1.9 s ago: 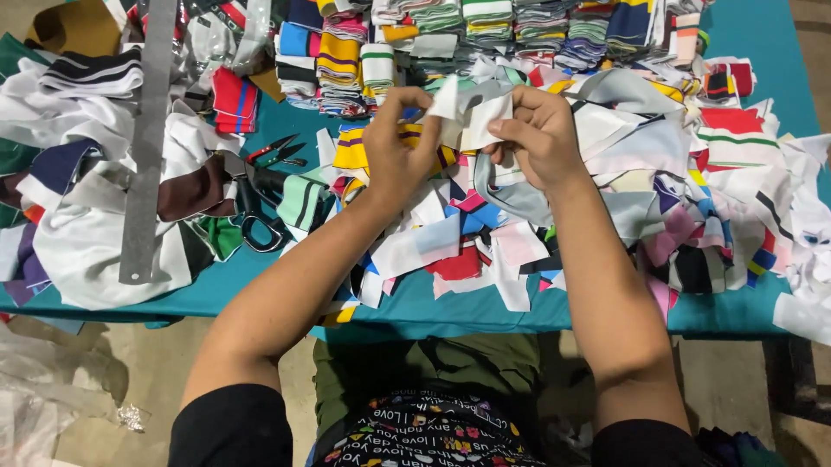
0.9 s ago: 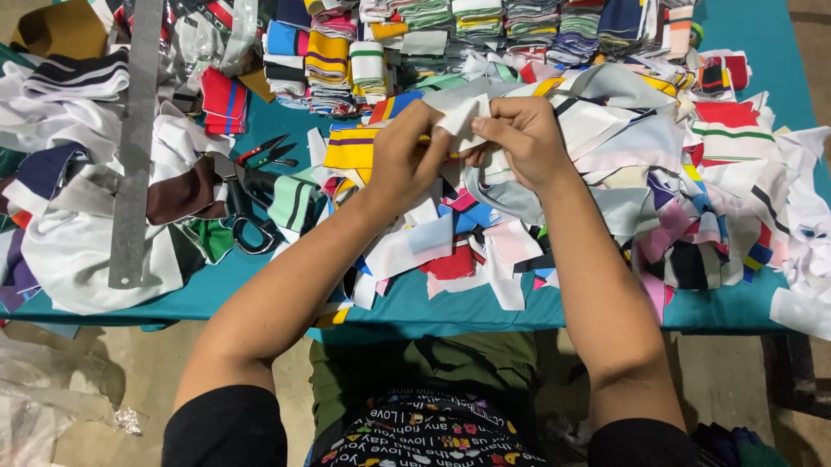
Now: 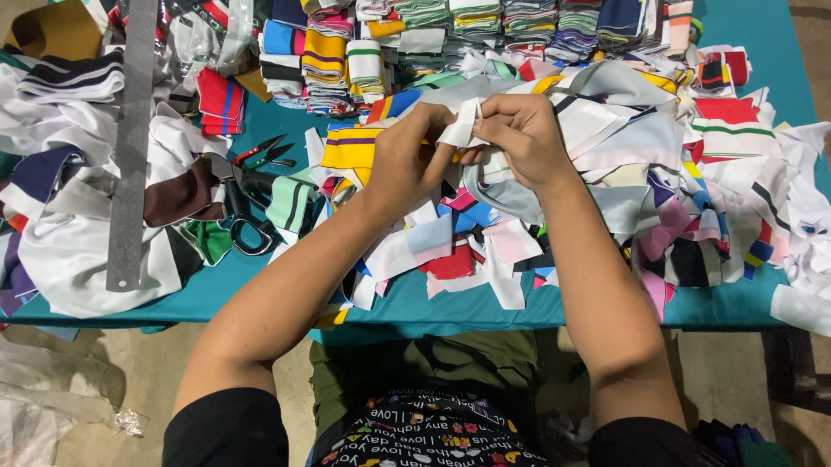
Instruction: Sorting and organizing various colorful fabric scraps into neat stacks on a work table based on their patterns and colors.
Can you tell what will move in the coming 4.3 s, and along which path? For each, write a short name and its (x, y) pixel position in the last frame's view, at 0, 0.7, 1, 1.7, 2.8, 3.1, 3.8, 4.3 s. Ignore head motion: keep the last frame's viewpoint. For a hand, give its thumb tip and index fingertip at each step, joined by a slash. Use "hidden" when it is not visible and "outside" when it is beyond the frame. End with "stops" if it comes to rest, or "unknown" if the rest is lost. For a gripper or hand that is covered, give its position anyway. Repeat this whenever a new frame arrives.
yellow fabric strip with purple stripe and white end: (458, 128) (464, 129) (466, 134) (447, 122) (447, 162) (450, 179) (466, 190) (465, 162)
left hand: (456, 139)/(453, 119) (458, 139)/(461, 122) (459, 142)/(463, 125) (431, 123)/(444, 95) (244, 163)/(260, 110) (265, 176)/(284, 152) (281, 177)/(294, 167) (277, 150)/(272, 130)
right hand: (469, 125)/(471, 136) (473, 101)/(475, 136) (461, 109)/(472, 139) (458, 117)/(463, 129) (668, 167)/(666, 176) (654, 177)/(656, 174) (649, 190)/(650, 181) (674, 172)/(682, 167)

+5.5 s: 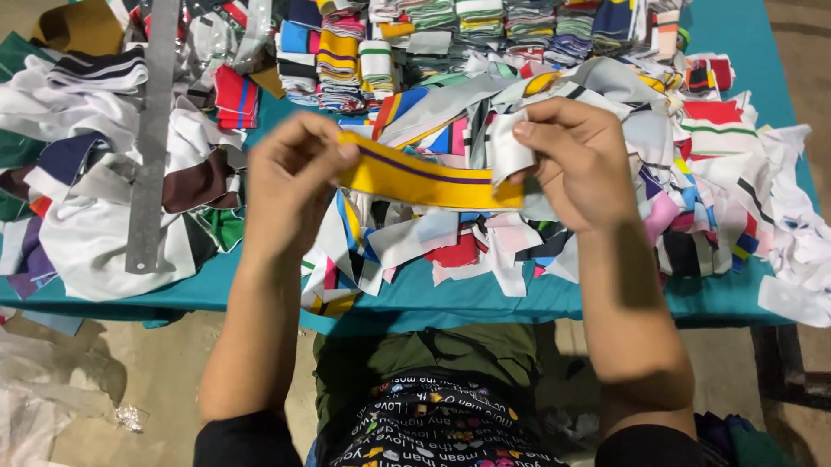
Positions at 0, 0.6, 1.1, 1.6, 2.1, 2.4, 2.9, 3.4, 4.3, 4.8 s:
yellow fabric strip with purple stripe and white end: (431, 183) (421, 202) (427, 206) (432, 204) (435, 199) (400, 201) (401, 207) (406, 209) (467, 143) (460, 143)
left hand: (353, 147)/(342, 139) (451, 153)/(440, 142) (455, 155)/(451, 145) (455, 168)/(447, 156) (442, 177)/(443, 181) (461, 218)/(469, 214) (481, 237)/(489, 232) (486, 257)/(490, 251) (382, 103)/(389, 101) (397, 134)/(396, 119)
right hand: (519, 127)/(513, 120) (462, 151)/(458, 147) (474, 153)/(466, 152) (457, 180)/(444, 165) (548, 262)/(570, 212) (578, 198)/(602, 182) (580, 250)/(581, 225) (501, 264)/(526, 254) (494, 169)/(497, 166) (492, 150)/(494, 146)

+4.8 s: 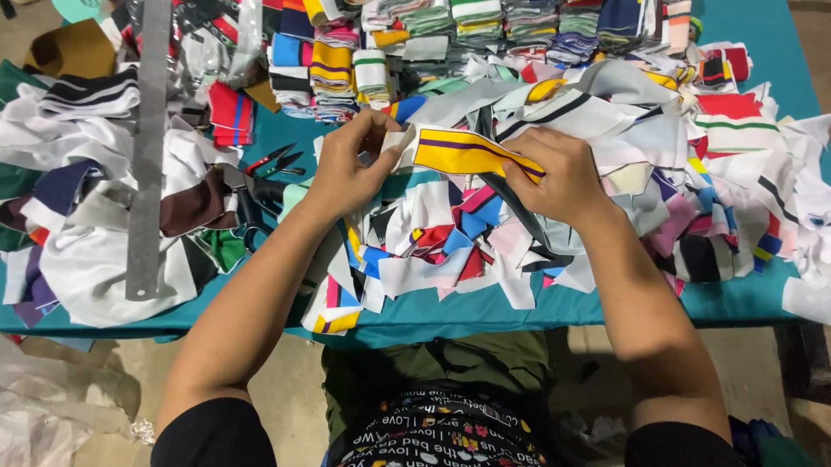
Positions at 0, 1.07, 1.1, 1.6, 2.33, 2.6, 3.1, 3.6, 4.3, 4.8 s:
yellow fabric strip with purple stripe and white end: (465, 152) (459, 151) (459, 153) (462, 148) (493, 154) (491, 154) (483, 162) (443, 176) (447, 168) (441, 163)
left hand: (399, 145)/(398, 130) (387, 146)/(402, 141) (391, 148)/(404, 140) (398, 150)/(415, 129) (420, 199)/(432, 151) (425, 200)/(438, 188) (427, 183)/(442, 189) (431, 171)/(436, 186) (428, 182)/(428, 174) (430, 174)/(433, 175)
right hand: (498, 158)/(500, 154) (547, 135)/(522, 138) (544, 136)/(520, 139) (535, 139)/(514, 143) (568, 112)/(575, 99) (567, 109)/(576, 98) (530, 124)/(532, 115) (443, 199)/(435, 185) (462, 163)/(447, 146) (449, 165)/(443, 149)

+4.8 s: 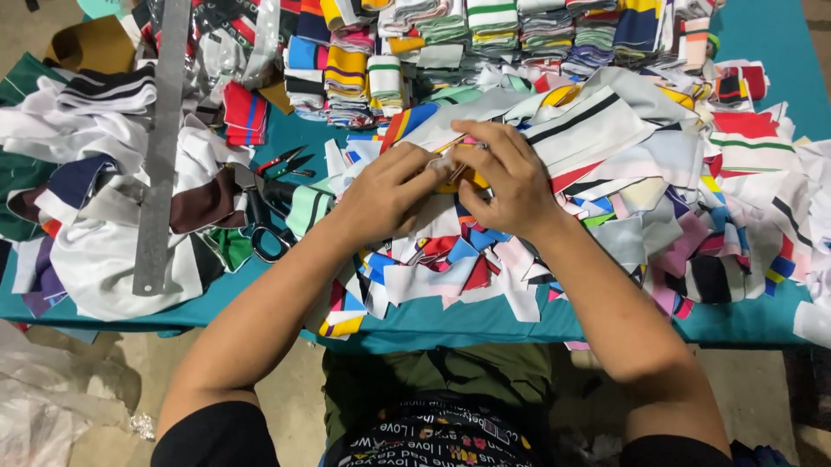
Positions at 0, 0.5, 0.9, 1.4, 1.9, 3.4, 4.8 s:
yellow fabric strip with purple stripe and white end: (452, 171) (453, 176) (451, 175) (443, 175) (453, 181) (466, 177) (469, 165)
left hand: (440, 182)/(443, 183) (429, 173)/(447, 163) (430, 178)/(450, 150) (426, 169)/(449, 153) (436, 177)/(452, 146) (457, 175)/(463, 168) (451, 176)/(463, 139)
right hand: (460, 173)/(454, 157) (461, 171)/(475, 176) (457, 175)/(472, 181) (452, 175)/(465, 177) (459, 170)/(470, 164) (491, 158)/(470, 158) (490, 145)/(487, 140)

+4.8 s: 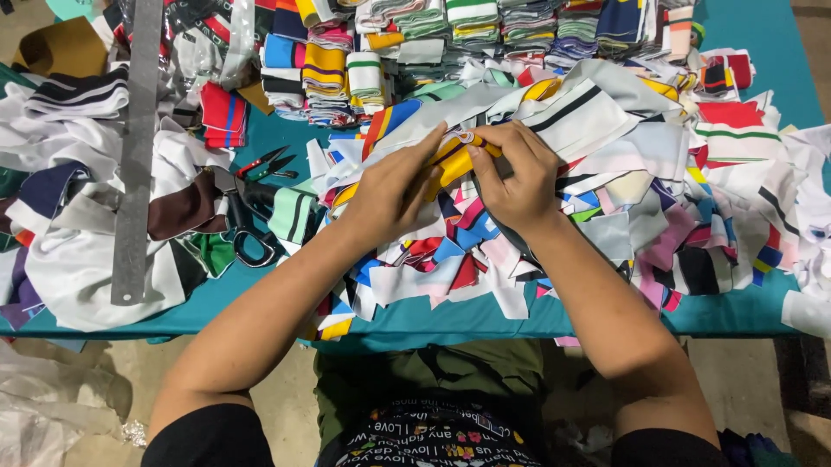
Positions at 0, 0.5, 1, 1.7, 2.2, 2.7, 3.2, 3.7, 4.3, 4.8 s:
yellow fabric strip with purple stripe and white end: (453, 161) (454, 166) (457, 164) (434, 168) (437, 173) (445, 176) stops
left hand: (435, 172)/(446, 134) (438, 176)/(448, 159) (439, 193)/(448, 182) (422, 155)/(425, 167) (442, 187)/(445, 182) (441, 191)/(450, 186) (443, 187)/(451, 176) (445, 187)/(451, 174) (442, 180)/(445, 159) (446, 182)/(446, 163)
right hand: (473, 140)/(470, 134) (484, 136)/(482, 149) (494, 131)/(487, 133) (431, 186)/(430, 177) (458, 169)/(441, 159) (469, 169)/(461, 181) (465, 174)/(459, 178) (466, 174)/(466, 180) (463, 175)/(448, 151) (457, 173)/(444, 160)

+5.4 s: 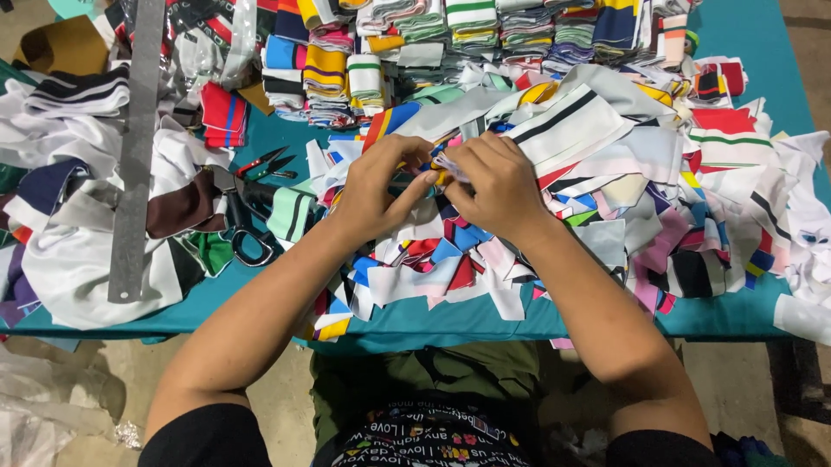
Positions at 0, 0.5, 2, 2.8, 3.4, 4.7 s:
left hand: (436, 173)/(433, 150) (436, 173)/(433, 151) (438, 177)/(442, 154) (435, 175)/(435, 160) (433, 175)/(432, 161) (438, 183)/(439, 170)
right hand: (454, 170)/(444, 158) (450, 172)/(437, 157) (455, 166)/(445, 145) (442, 176)/(435, 164) (444, 170)/(437, 144) (458, 178)/(429, 141)

